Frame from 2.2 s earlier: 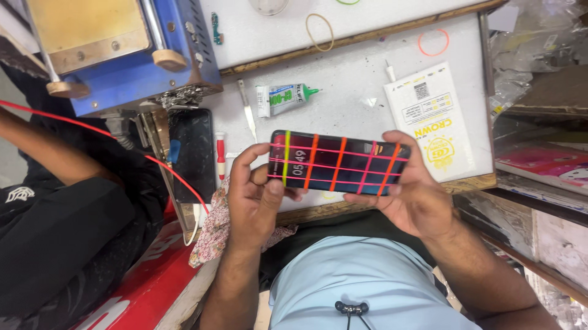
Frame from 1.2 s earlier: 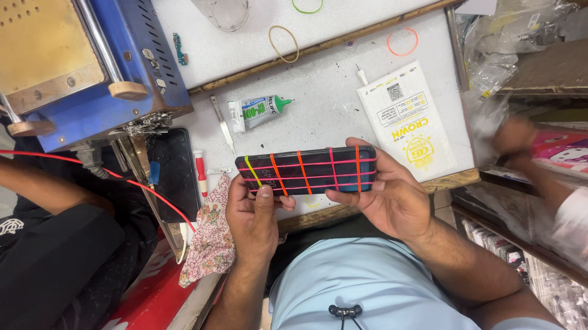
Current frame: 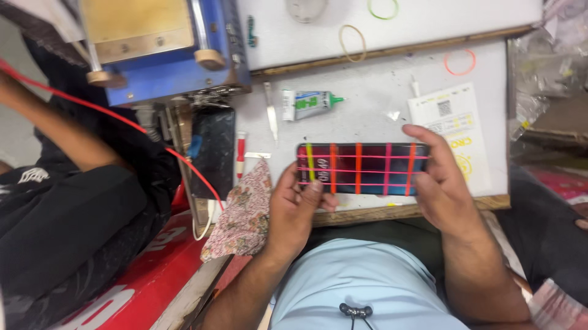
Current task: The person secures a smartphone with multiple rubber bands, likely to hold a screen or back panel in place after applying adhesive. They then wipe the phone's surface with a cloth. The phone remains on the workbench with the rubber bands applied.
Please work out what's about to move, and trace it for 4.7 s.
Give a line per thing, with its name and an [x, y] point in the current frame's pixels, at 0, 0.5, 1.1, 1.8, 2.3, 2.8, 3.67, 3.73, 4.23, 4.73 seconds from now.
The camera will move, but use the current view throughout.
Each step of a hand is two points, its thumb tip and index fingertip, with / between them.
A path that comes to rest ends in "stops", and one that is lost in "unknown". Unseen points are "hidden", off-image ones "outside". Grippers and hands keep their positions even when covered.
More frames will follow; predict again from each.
smartphone wrapped in rubber bands: [361, 169] [399, 166] [382, 186] [367, 189] [351, 182] [351, 180] [349, 174] [347, 174] [346, 178] [344, 173]
pink floral cloth: [242, 218] [277, 237] hidden hidden hidden hidden outside outside outside hidden
glue tube with green nozzle: [310, 104] [310, 104] [310, 104] [310, 104] [305, 107] [317, 118] [341, 141] stops
left hand: [318, 180]/[315, 156] [272, 246]/[277, 231] [343, 206]/[344, 174] [327, 212]/[327, 197] [295, 132]/[288, 98] [331, 109]/[331, 88] [320, 79]/[314, 60] [352, 62]/[349, 38] outside unknown
right hand: [420, 167]/[411, 140] [432, 171]/[430, 146] [419, 191]/[417, 173] [400, 174]/[393, 171] [386, 168]/[384, 160] [371, 181]/[377, 161] [375, 176]/[382, 150] [373, 176]/[381, 150] [373, 175]/[379, 151] [368, 173]/[375, 149]

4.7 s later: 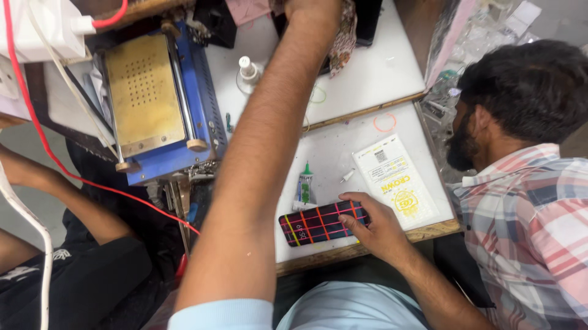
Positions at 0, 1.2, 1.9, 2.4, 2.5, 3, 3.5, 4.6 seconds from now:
smartphone wrapped in rubber bands: [323, 223] [318, 236] [318, 236] [318, 236] [318, 236] [318, 236] [318, 236] [344, 209]
pink floral cloth: hidden [237, 236] [224, 150] [235, 127] [236, 130] [234, 135] [234, 136] [292, 291]
right hand: [340, 220]/[343, 198] [279, 210]/[261, 199] [253, 105]/[248, 54] [256, 102]/[253, 61] [258, 101]/[252, 58] [259, 102]/[249, 60] [260, 103]/[251, 63] [367, 197]/[332, 188]

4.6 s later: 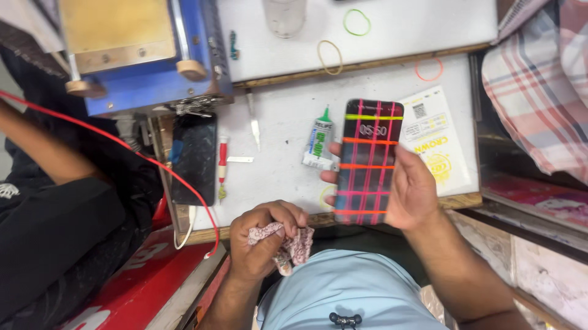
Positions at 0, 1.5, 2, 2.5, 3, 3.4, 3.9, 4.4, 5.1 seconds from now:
smartphone wrapped in rubber bands: [367, 162] [353, 173] [353, 188] [357, 188] [363, 184] [367, 190] [362, 193] [359, 195] [360, 201]
pink floral cloth: [287, 244] [374, 205] [353, 171] [347, 166] [310, 195] [303, 199] [313, 191] stops
left hand: [281, 225]/[270, 239] [361, 225]/[369, 206] [356, 206]/[363, 182] [346, 197]/[353, 175] [290, 169]/[300, 135] [312, 172]/[315, 150] [327, 164]/[324, 157] [324, 167]/[318, 150] [329, 162]/[330, 162]
right hand: [394, 151]/[349, 136] [414, 147]/[331, 155] [403, 167]/[341, 164] [400, 169]/[346, 169] [403, 169]/[345, 168] [415, 180]/[349, 172] [378, 186]/[351, 175] [377, 197]/[357, 178] [376, 206]/[355, 184]

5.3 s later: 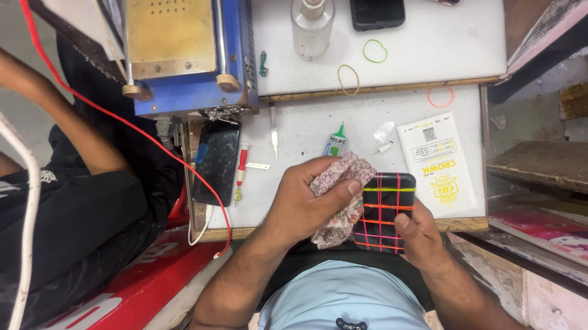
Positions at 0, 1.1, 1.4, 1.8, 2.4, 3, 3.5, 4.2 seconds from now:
smartphone wrapped in rubber bands: [384, 212] [389, 212] [389, 209] [400, 213] [383, 219] [388, 203] [395, 209] [395, 199]
pink floral cloth: [341, 197] [357, 192] [363, 188] [336, 193] [339, 208] [355, 198] [371, 198] [394, 252]
left hand: [355, 179]/[358, 178] [356, 210]/[357, 189] [355, 212]/[356, 187] [334, 190]/[335, 167] [358, 180]/[362, 186] [352, 205]/[367, 186] [379, 225]/[393, 202] [384, 254]/[398, 244]
right hand: [398, 220]/[375, 199] [409, 214]/[383, 193] [409, 215]/[382, 193] [426, 220]/[386, 198] [398, 212]/[369, 192] [404, 182]/[364, 195] [401, 186]/[365, 206] [407, 177]/[365, 198]

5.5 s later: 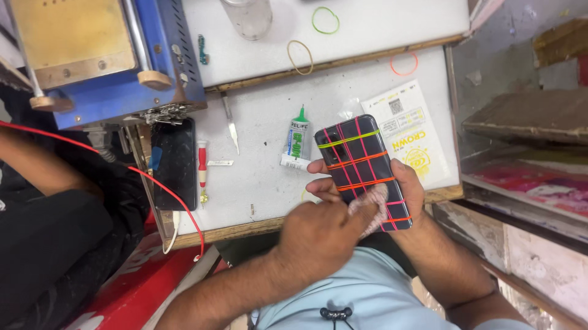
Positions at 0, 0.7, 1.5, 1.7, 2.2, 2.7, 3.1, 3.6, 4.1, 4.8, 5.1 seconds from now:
smartphone wrapped in rubber bands: [363, 173] [359, 180] [363, 171] [362, 176] [367, 173] [364, 174] [363, 192] [360, 202] [369, 193] [362, 172] [362, 178]
pink floral cloth: [370, 207] [376, 227] [327, 208] [331, 209] [333, 229] [338, 228] [312, 216] [315, 218] [313, 219] [374, 239] [373, 243]
left hand: [358, 231]/[375, 209] [363, 239]/[380, 215] [330, 232]/[342, 209] [333, 226]/[346, 213] [334, 241]/[338, 235] [339, 244]/[338, 235] [312, 222]/[309, 212] [315, 220]/[314, 211] [305, 216]/[313, 199] [359, 241]/[368, 237] [366, 244]/[374, 237]
right hand: [396, 157]/[327, 151] [394, 163]/[329, 150] [395, 151]/[342, 140] [395, 150]/[343, 140] [398, 149]/[347, 137] [394, 150]/[344, 140] [390, 163]/[352, 150] [370, 192]/[350, 161] [373, 168]/[327, 147] [359, 158]/[326, 135] [358, 173]/[324, 152]

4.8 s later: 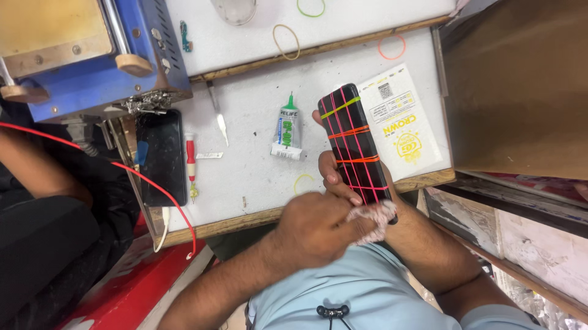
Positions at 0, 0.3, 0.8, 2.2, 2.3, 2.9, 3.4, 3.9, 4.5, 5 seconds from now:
smartphone wrapped in rubber bands: [356, 153] [358, 160] [348, 162] [374, 132] [383, 130] [391, 133] [394, 141] [388, 139] [381, 149] [389, 148]
pink floral cloth: [371, 220] [371, 224] [364, 213] [356, 213] [365, 215] [318, 220] [318, 204] [311, 217] [324, 227] [338, 235]
left hand: [356, 224]/[366, 219] [364, 226]/[372, 218] [362, 224]/[371, 215] [351, 216]/[351, 214] [355, 218]/[355, 216] [315, 233]/[320, 218] [324, 198]/[319, 196] [307, 198]/[314, 198] [334, 216]/[332, 211] [348, 231]/[341, 218]
right hand: [353, 138]/[319, 118] [353, 155]/[317, 135] [343, 163]/[316, 168] [416, 128]/[370, 86] [422, 129]/[379, 83] [428, 140]/[391, 97] [432, 147]/[389, 114] [424, 135]/[383, 110] [413, 143]/[364, 131] [410, 143]/[368, 140]

